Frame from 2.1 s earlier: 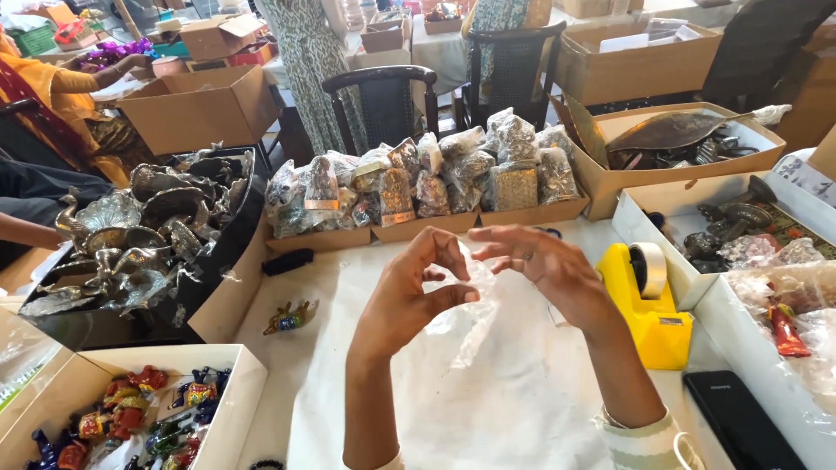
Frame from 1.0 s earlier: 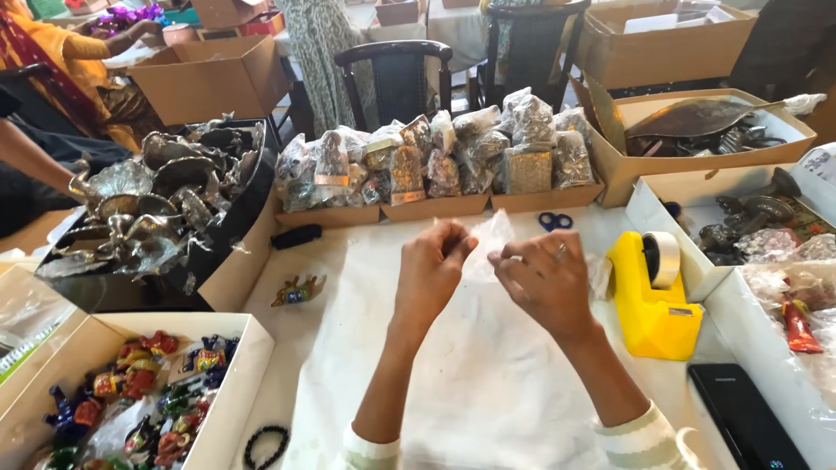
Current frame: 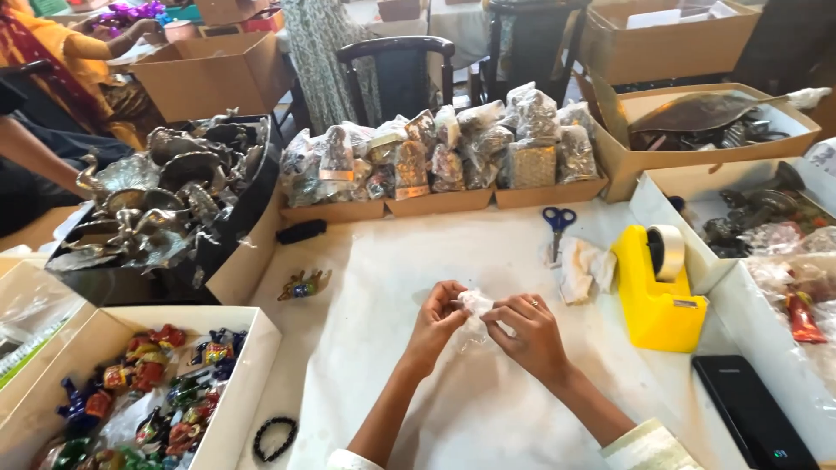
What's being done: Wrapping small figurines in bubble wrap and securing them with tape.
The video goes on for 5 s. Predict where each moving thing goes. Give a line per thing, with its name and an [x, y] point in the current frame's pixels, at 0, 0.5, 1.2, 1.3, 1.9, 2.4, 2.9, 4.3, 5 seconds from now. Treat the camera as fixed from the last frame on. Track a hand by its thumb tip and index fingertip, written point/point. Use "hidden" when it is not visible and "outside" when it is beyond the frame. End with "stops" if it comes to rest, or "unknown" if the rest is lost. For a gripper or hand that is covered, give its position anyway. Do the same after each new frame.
clear bubble wrap sheet: [474, 320] [459, 321] [470, 335] [467, 341] [465, 338] [468, 343] [480, 348] [469, 360] [473, 367]
left hand: [466, 310]/[465, 292] [448, 293]/[449, 286] [460, 300]/[460, 289] [455, 296]/[455, 287] [449, 292]/[451, 287] [445, 296]/[446, 287] [460, 312]/[470, 302] [466, 311]/[461, 299] [480, 323]/[473, 317]
right hand: [488, 321]/[489, 319] [473, 330]/[473, 327] [481, 315]/[485, 313] [480, 315]/[484, 314] [484, 313]/[480, 316] [483, 315]/[480, 315] [498, 305]/[495, 306] [479, 313]/[481, 297] [485, 309]/[484, 313]

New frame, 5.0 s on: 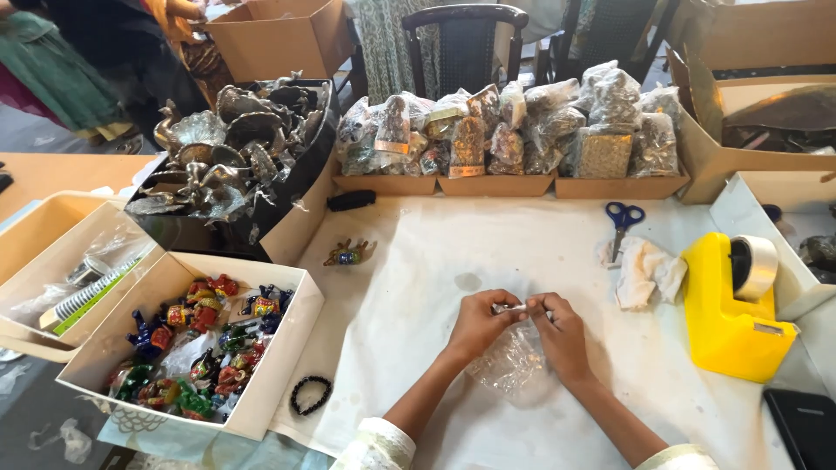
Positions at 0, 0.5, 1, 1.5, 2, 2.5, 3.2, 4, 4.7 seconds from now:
clear bubble wrap sheet: [512, 358] [510, 363] [502, 359] [509, 361] [501, 334] [546, 328] [497, 320] [511, 301] [509, 320]
small olive-gold painted animal figurine: [349, 253] [349, 253] [349, 253] [349, 253] [349, 253] [349, 253] [349, 253] [400, 248] [521, 325]
left hand: [525, 314]/[519, 308] [518, 319]/[518, 310] [514, 314]/[506, 307] [509, 313]/[507, 310] [497, 281]/[501, 279] [523, 354]/[538, 344] [468, 314]/[449, 275] [418, 259]/[400, 244] [479, 290]/[457, 290]
right hand: [532, 300]/[530, 305] [513, 326]/[525, 319] [517, 316]/[522, 314] [518, 312]/[525, 311] [519, 330]/[515, 314] [593, 320]/[571, 310] [532, 336]/[540, 293] [530, 307]/[532, 292] [541, 320]/[539, 294]

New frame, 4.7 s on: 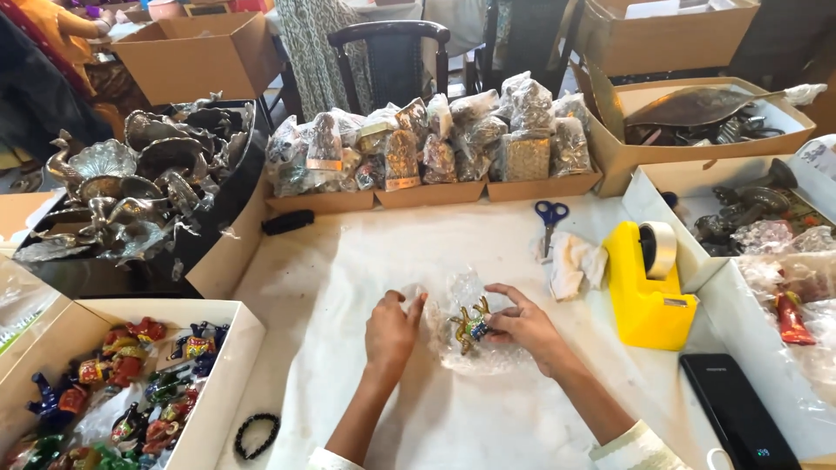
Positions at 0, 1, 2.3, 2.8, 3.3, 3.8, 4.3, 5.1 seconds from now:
clear bubble wrap sheet: [460, 322] [471, 320] [480, 303] [490, 314] [494, 319] [487, 318] [497, 308] [495, 311]
left hand: [428, 297]/[407, 300] [471, 359]/[474, 333] [478, 339]/[474, 327] [471, 333]/[477, 323] [474, 334]/[472, 297] [466, 328]/[470, 315] [481, 337]/[497, 321] [479, 335]/[494, 322]
right hand: [489, 318]/[485, 294] [513, 389]/[500, 360] [479, 326]/[483, 282] [480, 297]/[476, 283] [498, 299]/[476, 291] [484, 282]/[479, 283] [484, 276]/[477, 283] [512, 300]/[499, 303]

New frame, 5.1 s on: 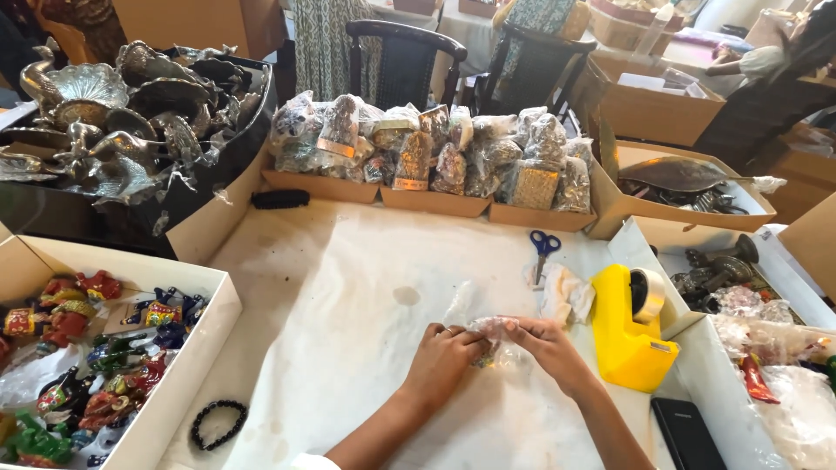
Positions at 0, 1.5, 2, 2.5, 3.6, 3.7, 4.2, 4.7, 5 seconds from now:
left hand: [470, 356]/[486, 346] [476, 346]/[460, 299] [480, 364]/[490, 339] [471, 356]/[477, 351] [482, 367]/[483, 356] [482, 367]/[483, 355] [477, 363]/[476, 356] [478, 366]/[478, 355] [479, 365]/[493, 332]
right hand: [509, 326]/[492, 327] [488, 360]/[491, 342] [496, 358]/[494, 346] [486, 379]/[486, 367] [665, 332]/[662, 335] [671, 337]/[667, 332] [651, 363]/[643, 356] [628, 372]/[622, 364] [493, 347]/[505, 316]

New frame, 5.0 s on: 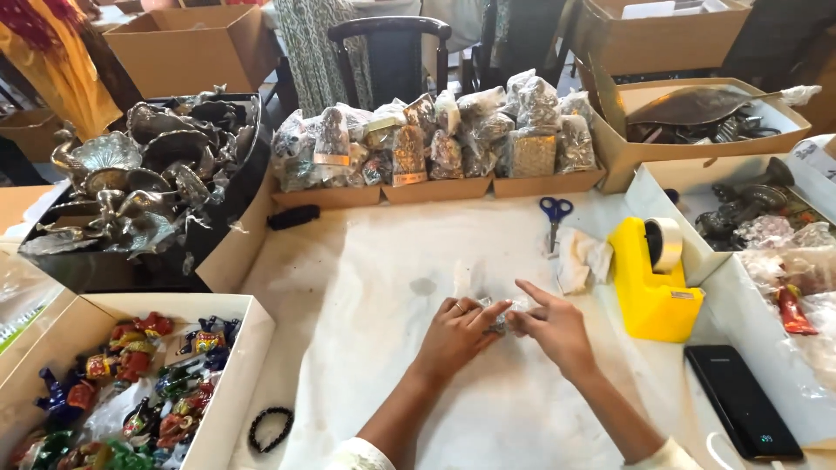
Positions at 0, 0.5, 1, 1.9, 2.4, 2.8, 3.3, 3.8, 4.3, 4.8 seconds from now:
clear bubble wrap sheet: [503, 313] [507, 312] [502, 308] [493, 321] [492, 322] [488, 325] [488, 327] [491, 327] [506, 315] [501, 320]
small olive-gold painted animal figurine: [499, 321] [502, 315] [501, 315] [484, 322] [484, 324] [481, 327] [483, 328] [486, 329] [497, 319] [511, 317]
left hand: [499, 335]/[506, 301] [497, 334]/[503, 307] [466, 303]/[469, 296] [488, 334]/[493, 316] [488, 332]/[492, 324] [489, 338]/[494, 326] [489, 343]/[494, 305] [488, 340]/[495, 311] [495, 343]/[493, 282] [492, 317]/[495, 305]
right hand: [512, 315]/[520, 283] [512, 329]/[525, 288] [513, 294]/[519, 284] [526, 332]/[524, 318] [551, 371]/[518, 342] [517, 339]/[512, 323] [507, 336]/[500, 319] [503, 328]/[498, 311] [503, 322]/[517, 285] [497, 323]/[513, 311]

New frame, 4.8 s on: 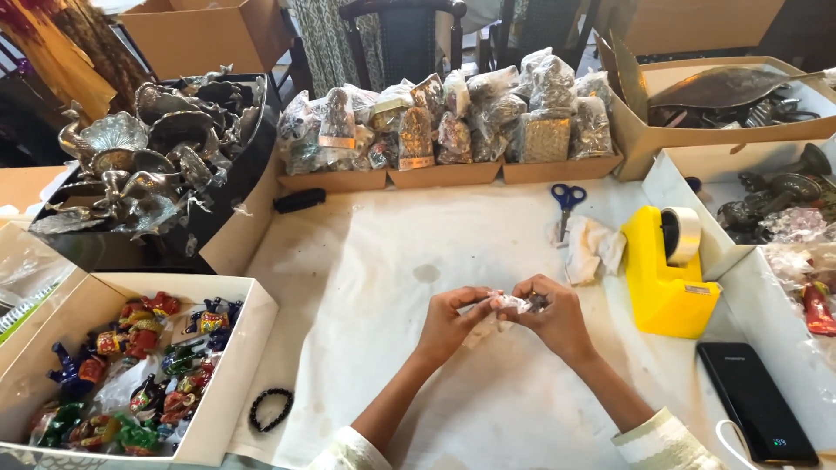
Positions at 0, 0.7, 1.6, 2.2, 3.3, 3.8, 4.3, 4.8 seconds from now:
clear bubble wrap sheet: [504, 309] [501, 308] [503, 302] [502, 306] [481, 313] [478, 312] [489, 300] [473, 294]
small olive-gold painted animal figurine: [515, 307] [508, 307] [503, 305] [501, 309] [477, 309] [475, 312] [481, 303] [470, 298]
left hand: [494, 306]/[498, 294] [486, 293]/[487, 289] [497, 306]/[493, 295] [497, 309]/[501, 298] [486, 302]/[489, 288] [482, 302]/[490, 286] [483, 300]/[489, 286] [467, 298]/[470, 268]
right hand: [500, 312]/[517, 300] [505, 307]/[512, 293] [512, 293]/[508, 291] [512, 294]/[506, 294] [507, 311]/[498, 300] [505, 310]/[496, 301] [502, 300]/[510, 295] [483, 322]/[479, 309]

